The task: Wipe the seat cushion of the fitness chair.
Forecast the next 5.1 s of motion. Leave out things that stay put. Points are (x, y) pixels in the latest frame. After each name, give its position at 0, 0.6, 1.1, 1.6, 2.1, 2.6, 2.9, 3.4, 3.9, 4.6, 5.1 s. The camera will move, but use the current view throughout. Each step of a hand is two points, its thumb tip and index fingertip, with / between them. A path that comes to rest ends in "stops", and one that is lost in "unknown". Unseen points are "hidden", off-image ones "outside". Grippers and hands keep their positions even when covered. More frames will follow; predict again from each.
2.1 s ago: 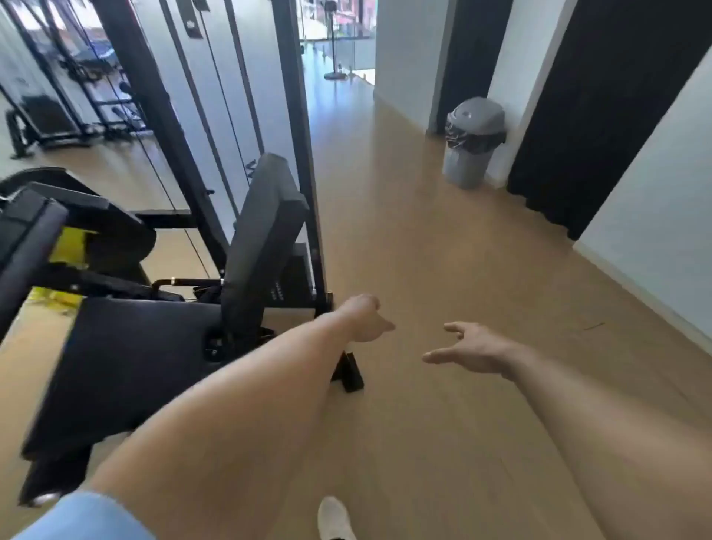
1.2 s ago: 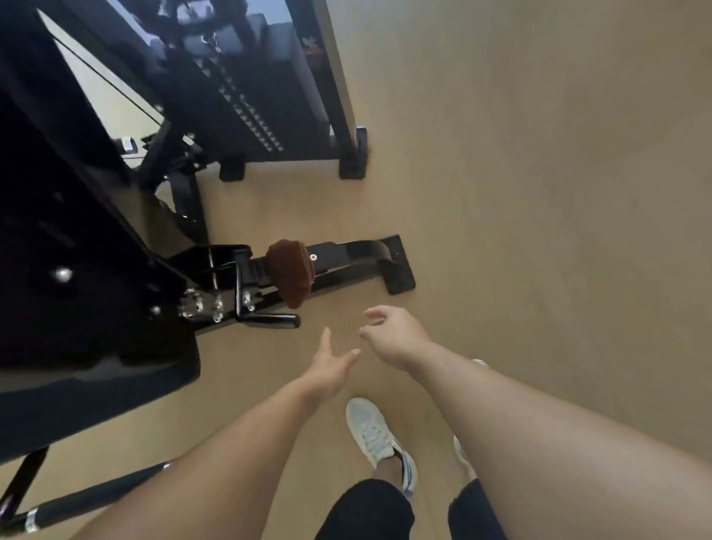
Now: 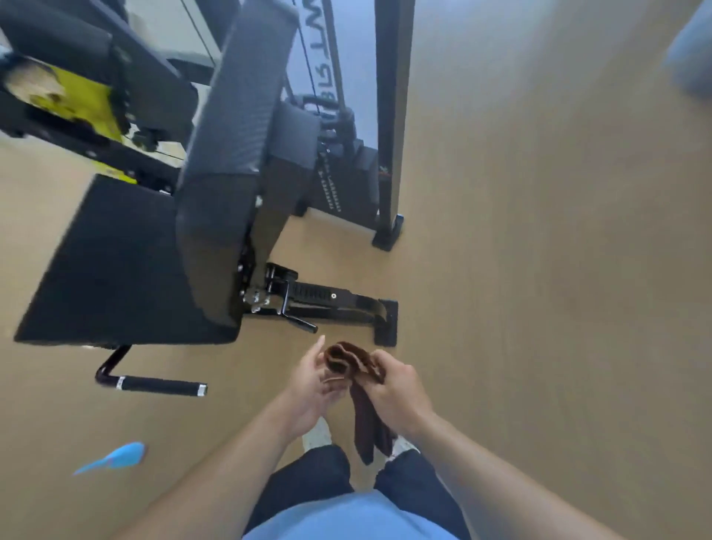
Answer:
brown towel: (359, 384) (48, 425) outside outside (45, 334) (52, 289) (81, 289) (95, 251) (118, 303) (103, 320) (143, 288)
left hand: (328, 343)/(348, 363) (72, 398)/(88, 387) outside outside/(2, 387) (12, 329)/(16, 319) outside (70, 295)/(46, 280) (82, 247)/(67, 230) (123, 305)/(112, 287) (108, 322)/(129, 318) (104, 318)/(108, 306)
right hand: (357, 370)/(359, 373) (72, 402)/(70, 418) outside (57, 373)/(38, 373) (117, 322)/(121, 335) (103, 287)/(125, 261) (87, 313)/(95, 288) (98, 262)/(95, 245) (135, 315)/(133, 304) (106, 326)/(116, 320) (129, 319)/(134, 313)

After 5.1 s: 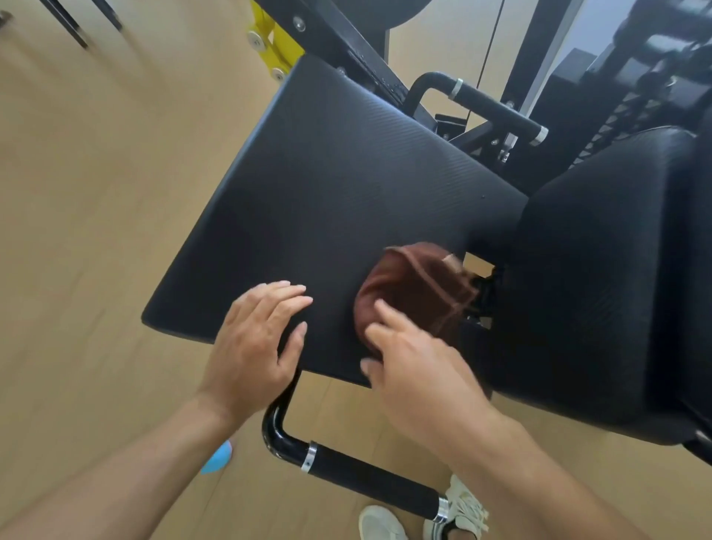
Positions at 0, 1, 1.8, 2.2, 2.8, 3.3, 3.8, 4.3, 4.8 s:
brown towel: (414, 295) (399, 333) (402, 273) (337, 302) (262, 280) (441, 358) (412, 226) (487, 181) (398, 148)
left hand: (301, 324)/(305, 300) (305, 314)/(305, 286) (303, 315)/(305, 288) (207, 313)/(201, 274) (168, 307)/(152, 273) (343, 240)/(335, 214) (334, 247)/(319, 208) stops
right hand: (363, 348)/(361, 331) (351, 350)/(349, 315) (369, 270)/(389, 232) (306, 322)/(297, 278) (232, 304)/(218, 265) (422, 371)/(442, 329) (378, 220)/(387, 187) (472, 186)/(491, 163) (372, 157)/(376, 120)

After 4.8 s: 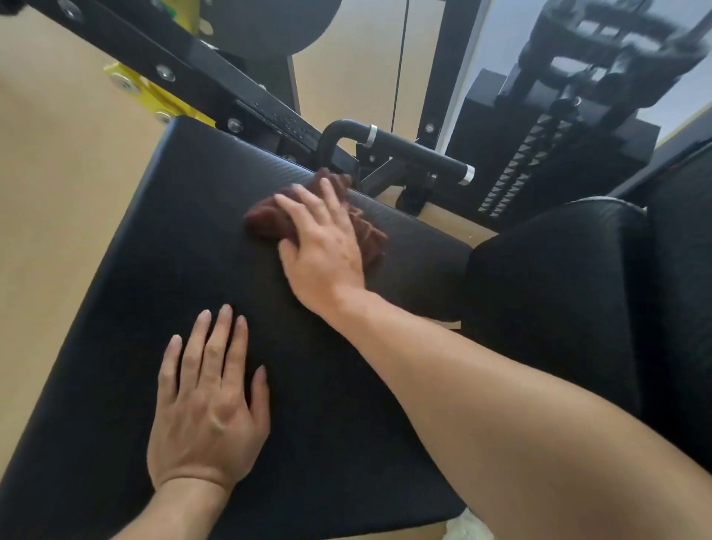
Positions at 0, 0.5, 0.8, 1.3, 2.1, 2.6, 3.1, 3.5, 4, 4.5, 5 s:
brown towel: (315, 223) (429, 227) (238, 202) (403, 231) (109, 257) (186, 253) (381, 221) (427, 236) (375, 250) (295, 415) outside
left hand: (255, 371)/(228, 323) (252, 372)/(225, 322) (256, 373)/(229, 325) (253, 375)/(231, 324) (256, 378)/(236, 332) (258, 373)/(235, 329) (256, 373)/(235, 323) (254, 375)/(229, 324) (255, 373)/(234, 321) (248, 384)/(249, 331) outside
right hand: (284, 239)/(281, 193) (426, 241)/(439, 213) (225, 230)/(199, 183) (386, 229)/(397, 193) (128, 300)/(86, 287) (226, 281)/(170, 267) (348, 245)/(372, 197) (414, 274)/(423, 212) (356, 280)/(369, 220) (295, 462)/(283, 396) outside

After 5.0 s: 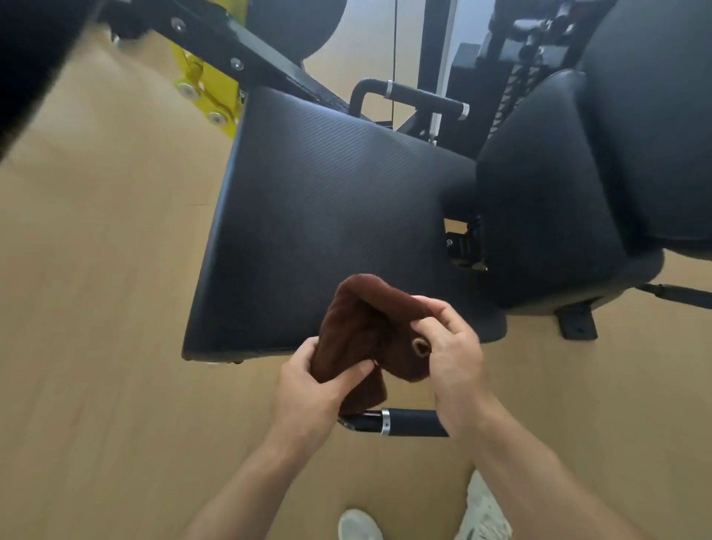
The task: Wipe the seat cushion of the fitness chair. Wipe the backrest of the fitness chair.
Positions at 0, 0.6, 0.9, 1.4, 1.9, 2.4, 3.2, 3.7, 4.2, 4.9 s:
brown towel: (367, 334) (317, 309) (327, 270) (364, 166) (440, 157) (396, 221) (360, 371) outside outside (100, 285)
left hand: (369, 366)/(352, 349) (274, 352)/(263, 318) (299, 285)/(291, 245) (350, 171)/(336, 143) (430, 163)/(437, 138) (375, 232)/(385, 195) (352, 396)/(358, 353) outside outside outside/(58, 279)
right hand: (415, 318)/(401, 306) (326, 327)/(352, 278) (314, 282)/(331, 241) (365, 170)/(367, 141) (435, 166)/(454, 150) (406, 231)/(407, 194) (370, 395)/(359, 377) (136, 467)/outside outside (148, 241)/(214, 220)

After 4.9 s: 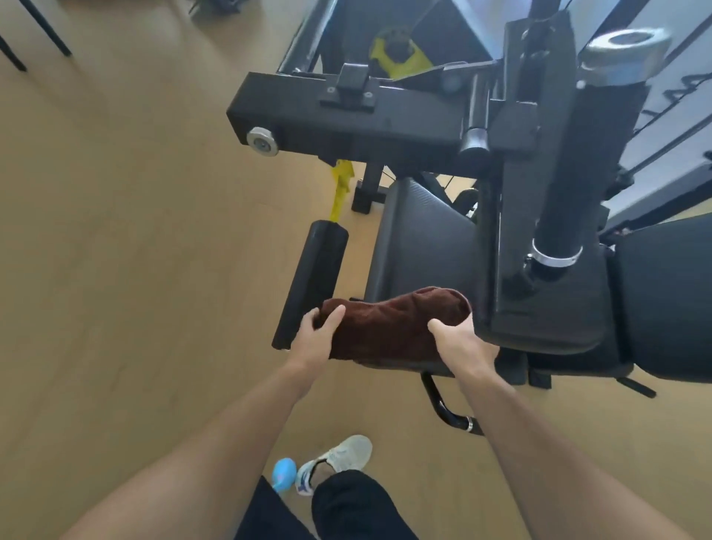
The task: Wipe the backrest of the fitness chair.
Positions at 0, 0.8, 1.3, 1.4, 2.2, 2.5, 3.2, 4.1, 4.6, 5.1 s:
brown towel: (389, 327) (391, 260) (385, 300) (387, 323) (398, 208) (399, 199) (395, 243) (384, 282) (398, 254) (412, 212)
left hand: (348, 303)/(323, 304) (355, 283)/(360, 275) (348, 311)/(357, 320) (347, 333)/(352, 341) (374, 255)/(369, 246) (385, 269)/(371, 256) (357, 240)/(359, 233) (340, 266)/(352, 266) (362, 256)/(356, 243) (388, 282)/(376, 262)
right hand: (434, 317)/(451, 307) (365, 267)/(392, 237) (357, 325)/(377, 295) (344, 356)/(376, 320) (382, 208)/(393, 185) (381, 205)/(388, 178) (366, 251)/(382, 223) (357, 301)/(363, 281) (374, 259)/(391, 235) (413, 200)/(421, 186)

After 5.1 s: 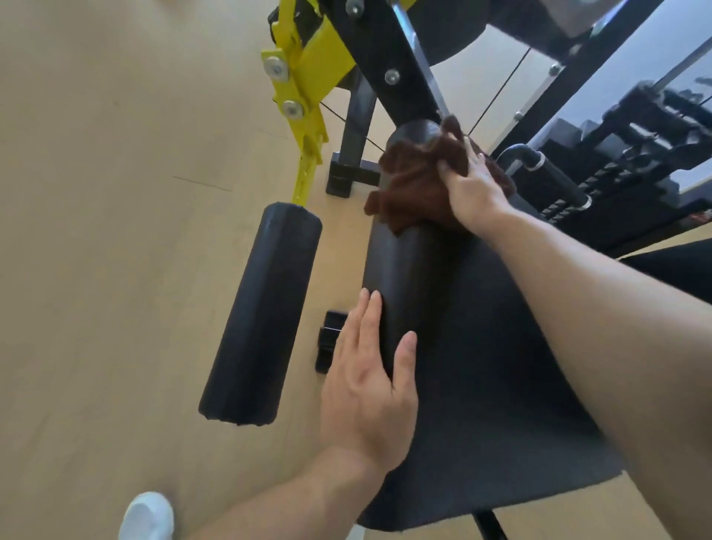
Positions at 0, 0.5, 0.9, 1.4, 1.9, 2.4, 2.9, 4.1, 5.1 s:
brown towel: (434, 184) (433, 223) (399, 455) (472, 381) (578, 416) (456, 356) (552, 272) (377, 468) (593, 473)
left hand: (412, 336)/(380, 283) (382, 327)/(380, 289) outside/(289, 527) outside/(462, 493) (572, 477)/(530, 406) (620, 272)/(557, 232) (631, 310)/(584, 274) outside/(368, 531) outside
right hand: (439, 160)/(449, 136) (449, 226)/(457, 185) (417, 473)/(380, 418) (466, 384)/(468, 326) (602, 422)/(616, 381) (465, 381)/(441, 330) (573, 267)/(577, 243) (358, 501)/(334, 427) (603, 479)/(601, 427)

